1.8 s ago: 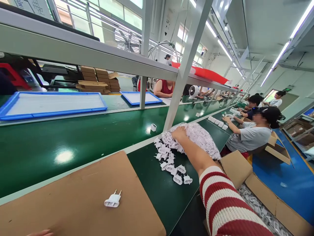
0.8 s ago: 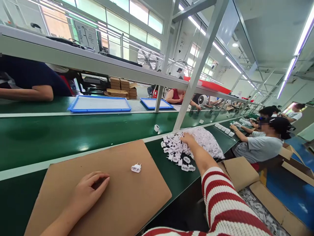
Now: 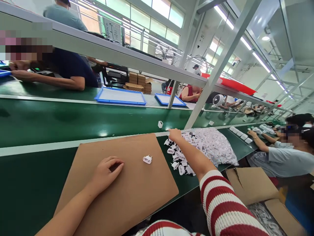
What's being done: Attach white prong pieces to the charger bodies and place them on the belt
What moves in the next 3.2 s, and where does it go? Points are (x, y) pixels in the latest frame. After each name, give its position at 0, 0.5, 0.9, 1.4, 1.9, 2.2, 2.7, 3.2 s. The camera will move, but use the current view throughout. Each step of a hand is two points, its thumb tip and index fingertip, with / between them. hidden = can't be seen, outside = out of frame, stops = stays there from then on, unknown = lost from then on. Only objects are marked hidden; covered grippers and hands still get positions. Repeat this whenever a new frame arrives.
white charger body: (160, 124) (160, 124) (160, 124) (160, 124) (146, 136) (142, 158) (126, 170) (125, 169)
white prong piece: hidden (160, 138) (142, 169) (145, 159) (152, 148) (145, 154) (136, 168) (138, 168)
left hand: (122, 164)/(122, 165) (121, 162)/(121, 165) (122, 162)/(121, 164) (147, 125)/(139, 121) (141, 140)/(140, 136) (142, 170)/(145, 162) (142, 169)/(139, 171) (142, 168)/(138, 172)
right hand: (165, 135)/(167, 132) (158, 139)/(156, 137) (141, 177)/(139, 165) (149, 170)/(144, 170) (154, 146)/(152, 147) (148, 154)/(146, 151) (145, 165)/(136, 165) (146, 166)/(140, 168)

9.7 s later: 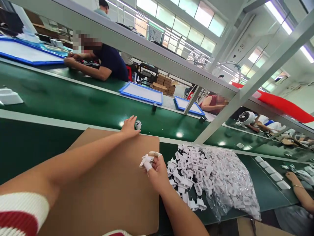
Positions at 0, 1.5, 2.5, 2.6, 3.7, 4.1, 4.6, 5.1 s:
white charger body: (138, 125) (105, 165) (111, 121) (110, 120) (30, 95) stops
white prong piece: (146, 161) (68, 156) (111, 118) (109, 117) (23, 88) stops
left hand: (140, 131)/(139, 123) (137, 173)/(132, 174) (122, 121)/(119, 119) (120, 120)/(116, 118) (137, 183)/(130, 179) (135, 181)/(133, 179) (135, 181)/(135, 179) (134, 181)/(136, 178)
right hand: (143, 162)/(147, 155) (142, 171)/(134, 173) (127, 189)/(119, 171) (127, 190)/(119, 173) (134, 169)/(139, 162) (133, 170)/(136, 164) stops

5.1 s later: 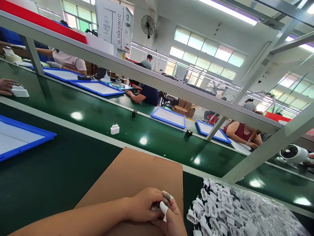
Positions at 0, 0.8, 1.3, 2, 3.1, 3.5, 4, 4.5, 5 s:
white charger body: hidden (194, 164) (194, 164) (194, 164) (194, 164) (194, 164) (194, 164) (194, 164) (186, 157)
white prong piece: hidden hidden hidden hidden hidden (200, 205) (180, 196) (167, 208) (181, 190)
left hand: (160, 216)/(162, 213) (161, 216)/(162, 213) (161, 218)/(163, 214) (164, 216)/(163, 216) (162, 216)/(165, 210) (162, 215)/(164, 210) (161, 185)/(162, 185) (166, 170)/(165, 163) (184, 157)/(182, 154)
right hand: (160, 203)/(162, 193) (160, 206)/(162, 194) (159, 205)/(161, 194) (159, 206)/(162, 195) (211, 221)/(205, 215) (204, 212)/(199, 208) (178, 194)/(181, 189) (166, 213)/(164, 198) (180, 189)/(181, 181)

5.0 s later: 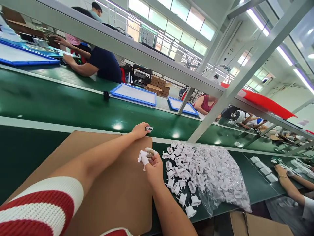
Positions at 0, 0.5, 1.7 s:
white charger body: (149, 128) (119, 163) (106, 167)
white prong piece: (143, 157) (134, 161) (126, 167)
left hand: (151, 131)/(150, 129) (130, 170)/(130, 165) (128, 171)/(127, 170)
right hand: (141, 156)/(144, 150) (133, 163)/(135, 157) (134, 166)/(125, 165)

